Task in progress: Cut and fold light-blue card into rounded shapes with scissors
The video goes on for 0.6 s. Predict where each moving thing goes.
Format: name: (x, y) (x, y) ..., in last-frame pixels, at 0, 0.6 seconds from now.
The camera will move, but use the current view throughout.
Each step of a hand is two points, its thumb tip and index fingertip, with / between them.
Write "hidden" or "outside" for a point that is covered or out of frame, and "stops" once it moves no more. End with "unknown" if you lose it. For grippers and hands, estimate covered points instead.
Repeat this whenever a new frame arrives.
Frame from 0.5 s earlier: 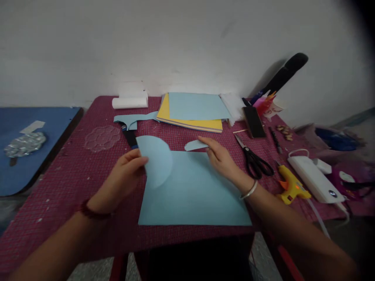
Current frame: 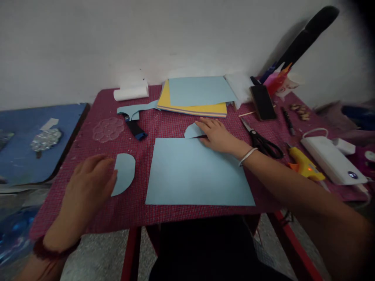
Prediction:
folded light-blue card semicircle with pen marks: (195, 130) (203, 132)
left hand: (123, 174)/(125, 164) (179, 199)/(185, 193)
right hand: (202, 137)/(195, 122) (226, 207)/(214, 183)

